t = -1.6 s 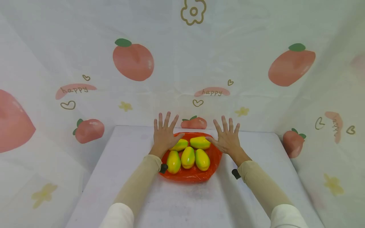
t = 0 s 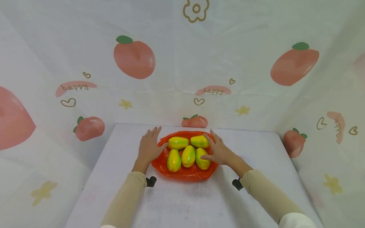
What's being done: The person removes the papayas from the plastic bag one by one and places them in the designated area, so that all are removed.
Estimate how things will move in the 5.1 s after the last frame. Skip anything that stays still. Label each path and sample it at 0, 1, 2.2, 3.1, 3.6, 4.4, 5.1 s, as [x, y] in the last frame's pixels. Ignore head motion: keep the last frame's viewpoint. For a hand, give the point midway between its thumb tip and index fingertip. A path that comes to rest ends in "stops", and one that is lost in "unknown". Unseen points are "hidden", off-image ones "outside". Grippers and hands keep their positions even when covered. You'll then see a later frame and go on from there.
yellow-green papaya: [202, 159] [202, 159] [202, 158] [204, 156] [207, 146] [222, 138] [233, 139]
left hand: [162, 135] [155, 149] [153, 155] unknown
right hand: [200, 146] [197, 158] [197, 160] [199, 157] [203, 149] [219, 139] [231, 140]

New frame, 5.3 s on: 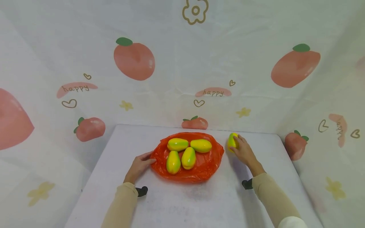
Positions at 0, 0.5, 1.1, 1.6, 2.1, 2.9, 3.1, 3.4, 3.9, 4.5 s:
right hand: [232, 142] [232, 143] [231, 142] [229, 139] [219, 138] [206, 141] [202, 142] [198, 144] [195, 148] [196, 149]

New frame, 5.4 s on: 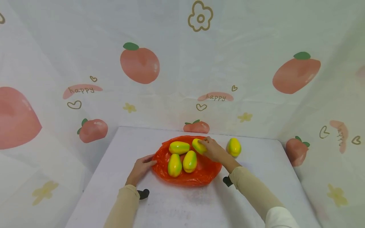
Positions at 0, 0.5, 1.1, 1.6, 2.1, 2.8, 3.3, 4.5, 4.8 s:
yellow-green papaya: [200, 146] [201, 141] [209, 139] [220, 139] [233, 138] [246, 143] [248, 147] [247, 150] [248, 151]
right hand: [198, 149] [200, 143] [209, 140] [220, 140] [235, 140] [248, 145] [250, 148] [248, 148] [245, 145]

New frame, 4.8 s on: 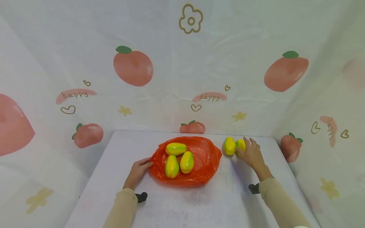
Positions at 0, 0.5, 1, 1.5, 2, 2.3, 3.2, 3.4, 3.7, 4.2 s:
right hand: [240, 144] [227, 143] [211, 145] [199, 149] [189, 154] [184, 158] [180, 165] stops

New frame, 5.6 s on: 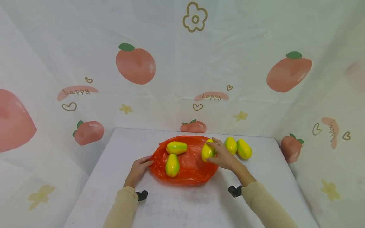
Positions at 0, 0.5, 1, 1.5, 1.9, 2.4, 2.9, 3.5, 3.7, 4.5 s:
yellow-green papaya: [209, 150] [220, 153] [230, 161] [233, 167] stops
right hand: [205, 153] [216, 155] [227, 162] [230, 168] [231, 167] [230, 166] [229, 160] [217, 155] [214, 154] [196, 153]

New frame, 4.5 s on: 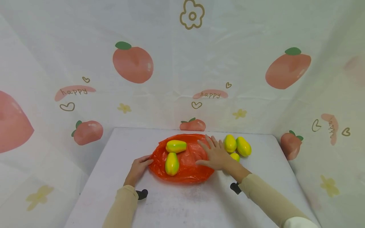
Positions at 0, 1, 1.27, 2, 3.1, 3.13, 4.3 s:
yellow-green papaya: [172, 164] [172, 164] [172, 164] [171, 164] [173, 163] [174, 163] [190, 150]
right hand: [195, 152] [174, 158] [170, 160] [164, 168] [168, 168] [169, 167] [186, 154]

